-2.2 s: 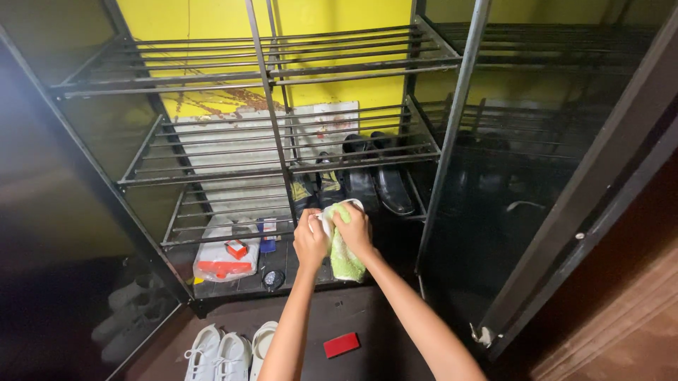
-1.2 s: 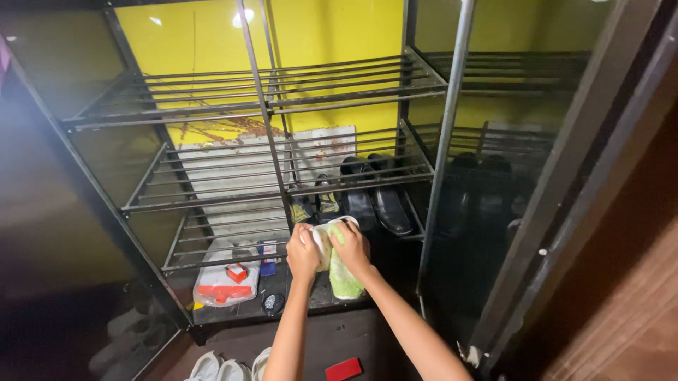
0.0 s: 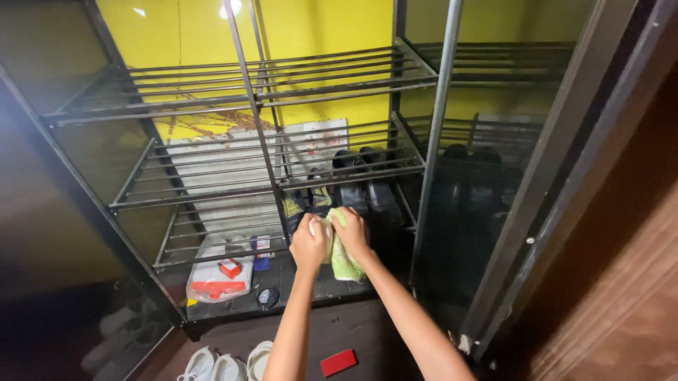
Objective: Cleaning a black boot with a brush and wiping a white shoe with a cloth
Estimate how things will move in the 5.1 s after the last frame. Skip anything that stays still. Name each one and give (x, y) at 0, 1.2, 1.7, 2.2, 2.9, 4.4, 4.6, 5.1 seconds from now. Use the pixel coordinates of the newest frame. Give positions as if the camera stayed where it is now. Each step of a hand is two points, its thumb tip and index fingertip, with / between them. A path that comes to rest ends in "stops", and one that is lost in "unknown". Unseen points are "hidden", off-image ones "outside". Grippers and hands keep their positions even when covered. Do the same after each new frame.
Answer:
light green cloth: (343, 255) (341, 254) (347, 259) (352, 272) (348, 260) (353, 262) (352, 266) (346, 261)
right hand: (332, 215)/(336, 210) (333, 213)/(336, 206) (344, 216)/(348, 211) (356, 231)/(350, 231) (350, 216)/(347, 221) (350, 214)/(351, 216) (350, 221)/(349, 224) (343, 215)/(343, 208)

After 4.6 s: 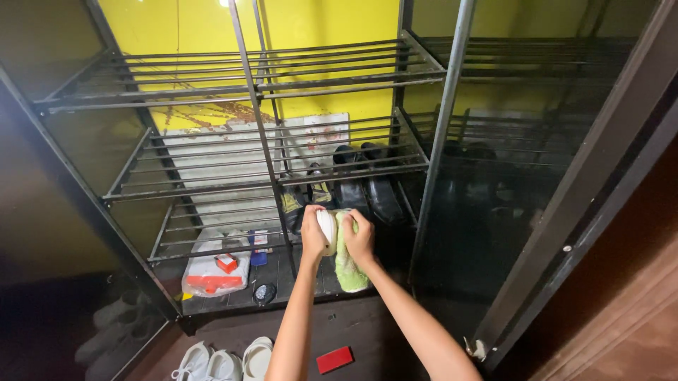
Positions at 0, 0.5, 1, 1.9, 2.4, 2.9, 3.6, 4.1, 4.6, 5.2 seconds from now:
right hand: (346, 215)/(346, 218) (339, 209)/(340, 201) (344, 214)/(347, 212) (339, 208)/(339, 205) (344, 211)/(346, 206) (345, 204)/(344, 202) (339, 210)/(340, 207) (344, 208)/(343, 207) (341, 206)/(340, 206) (349, 216)/(351, 214)

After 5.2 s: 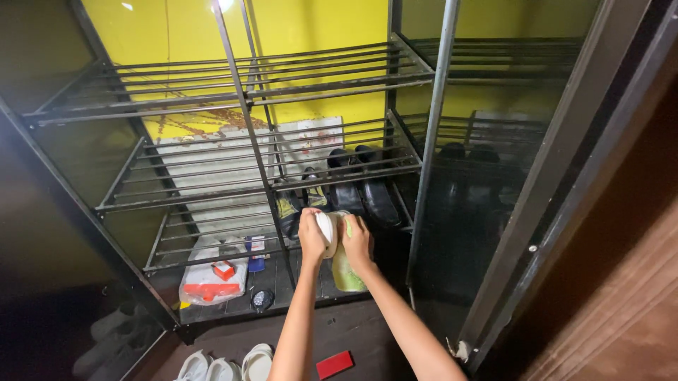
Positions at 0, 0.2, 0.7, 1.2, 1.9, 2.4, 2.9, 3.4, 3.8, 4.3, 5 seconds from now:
left hand: (307, 212)/(319, 213) (308, 213)/(319, 213) (308, 215)/(318, 214) (303, 215)/(315, 214) (305, 215)/(317, 214) (304, 217)/(314, 215) (297, 223)/(308, 220) (303, 217)/(314, 216) stops
right hand: (344, 220)/(346, 218) (343, 219)/(345, 218) (337, 209)/(336, 209) (337, 218)/(336, 215) (339, 213)/(338, 213) (331, 215)/(331, 213) (334, 225)/(334, 220) (343, 218)/(343, 217) (335, 212)/(334, 213) (331, 217)/(333, 216) (342, 218)/(344, 217)

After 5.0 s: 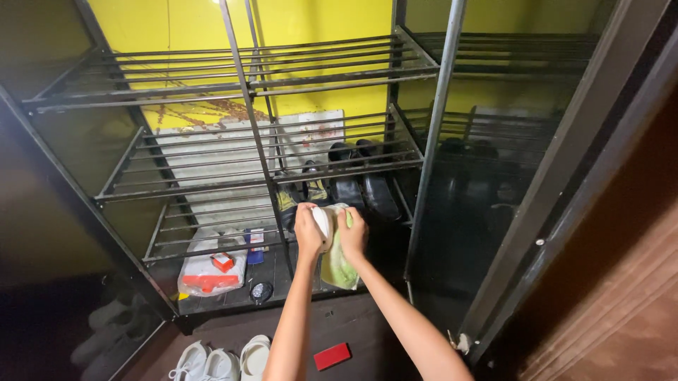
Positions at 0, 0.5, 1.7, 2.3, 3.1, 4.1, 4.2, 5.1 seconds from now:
white clog shoe: (323, 225) (321, 222) (326, 220) (306, 229) (292, 234) (294, 245) (294, 246) (291, 240)
light green cloth: (338, 259) (338, 254) (341, 253) (351, 265) (340, 270) (355, 264) (356, 266) (345, 270)
left hand: (303, 207)/(314, 207) (303, 207)/(313, 207) (316, 211)/(320, 210) (259, 226)/(275, 222) (243, 245)/(258, 236) (233, 247)/(255, 240) (234, 248)/(256, 241) (238, 242)/(257, 235)
right hand: (342, 210)/(343, 209) (333, 211)/(333, 206) (345, 206)/(344, 204) (350, 219)/(351, 218) (322, 218)/(324, 218) (338, 219)/(339, 220) (339, 219)/(342, 219) (324, 222)/(329, 221)

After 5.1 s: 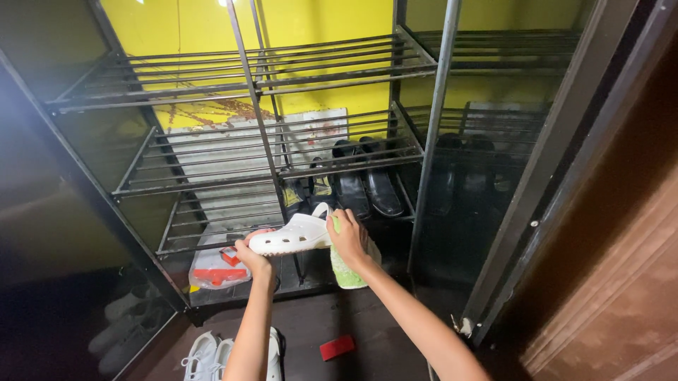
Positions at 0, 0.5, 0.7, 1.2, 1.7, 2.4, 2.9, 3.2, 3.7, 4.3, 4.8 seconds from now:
light green cloth: (349, 265) (323, 276) (329, 273) (359, 265) (354, 267) (330, 278) (348, 272) (364, 267) (342, 276) (342, 277) (374, 275)
left hand: (244, 238)/(263, 231) (252, 237)/(274, 232) (251, 238)/(271, 232) (244, 242)/(266, 233) (244, 241)/(264, 232) (256, 239)/(277, 233) (255, 238)/(278, 234) (254, 237)/(277, 234) (260, 235)/(283, 231) (260, 236)/(283, 233) (249, 236)/(270, 229)
right hand: (328, 218)/(333, 216) (290, 235)/(294, 229) (298, 235)/(302, 228) (344, 220)/(347, 218) (343, 219)/(347, 220) (297, 241)/(302, 234) (322, 232)/(325, 227) (345, 220)/(349, 219) (321, 227)/(326, 226) (314, 245)/(318, 237) (353, 234)/(356, 231)

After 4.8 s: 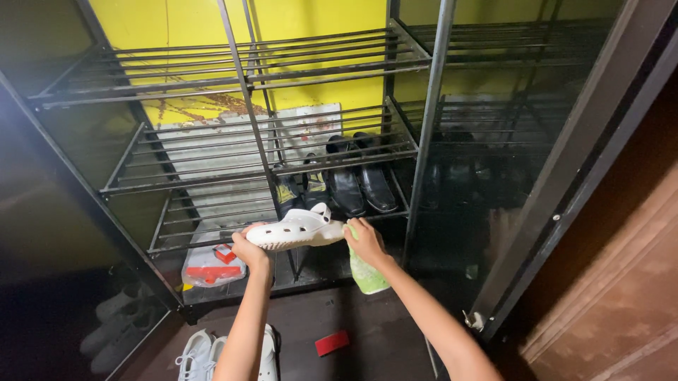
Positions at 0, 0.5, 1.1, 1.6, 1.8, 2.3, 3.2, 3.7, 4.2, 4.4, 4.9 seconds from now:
white clog shoe: (297, 231) (296, 224) (301, 221) (308, 219) (316, 218) (321, 217) (318, 220) (317, 220) (310, 214) (312, 216) (316, 228)
light green cloth: (366, 269) (352, 260) (355, 257) (351, 253) (348, 253) (344, 256) (335, 262) (343, 254) (331, 265) (332, 264) (346, 259)
left hand: (240, 232)/(261, 224) (231, 238)/(248, 227) (251, 226)/(255, 212) (271, 228)/(270, 225) (282, 230)/(291, 227) (290, 230)/(302, 227) (284, 235)/(293, 234) (284, 235)/(295, 232) (279, 234)/(286, 230) (280, 234)/(287, 231) (280, 235)/(293, 240)
right hand: (345, 227)/(348, 225) (348, 220)/(343, 209) (350, 213)/(344, 210) (357, 206)/(357, 205) (351, 211)/(356, 207) (339, 214)/(347, 211) (322, 232)/(326, 226) (338, 212)/(344, 209) (316, 235)/(321, 230) (313, 245)/(319, 237) (330, 224)/(337, 218)

